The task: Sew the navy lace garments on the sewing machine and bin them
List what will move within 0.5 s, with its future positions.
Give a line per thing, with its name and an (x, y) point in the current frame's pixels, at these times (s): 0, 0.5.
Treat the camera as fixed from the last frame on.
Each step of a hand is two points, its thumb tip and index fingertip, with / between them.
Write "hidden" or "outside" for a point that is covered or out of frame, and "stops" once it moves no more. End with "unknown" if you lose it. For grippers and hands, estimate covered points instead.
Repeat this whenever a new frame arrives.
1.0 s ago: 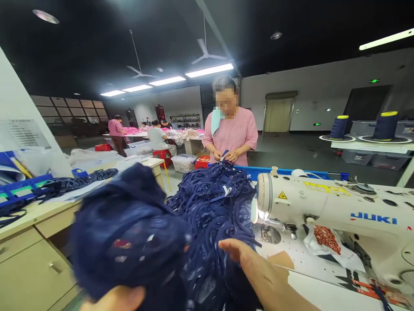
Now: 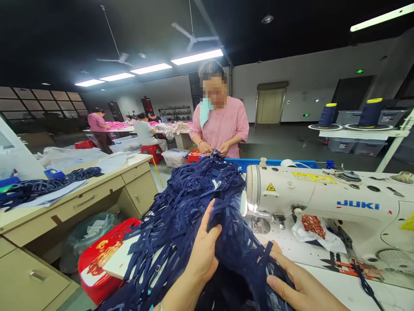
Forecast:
left hand: (224, 223)/(212, 202) (223, 212)/(227, 190)
right hand: (266, 274)/(260, 251) (265, 248)/(249, 234)

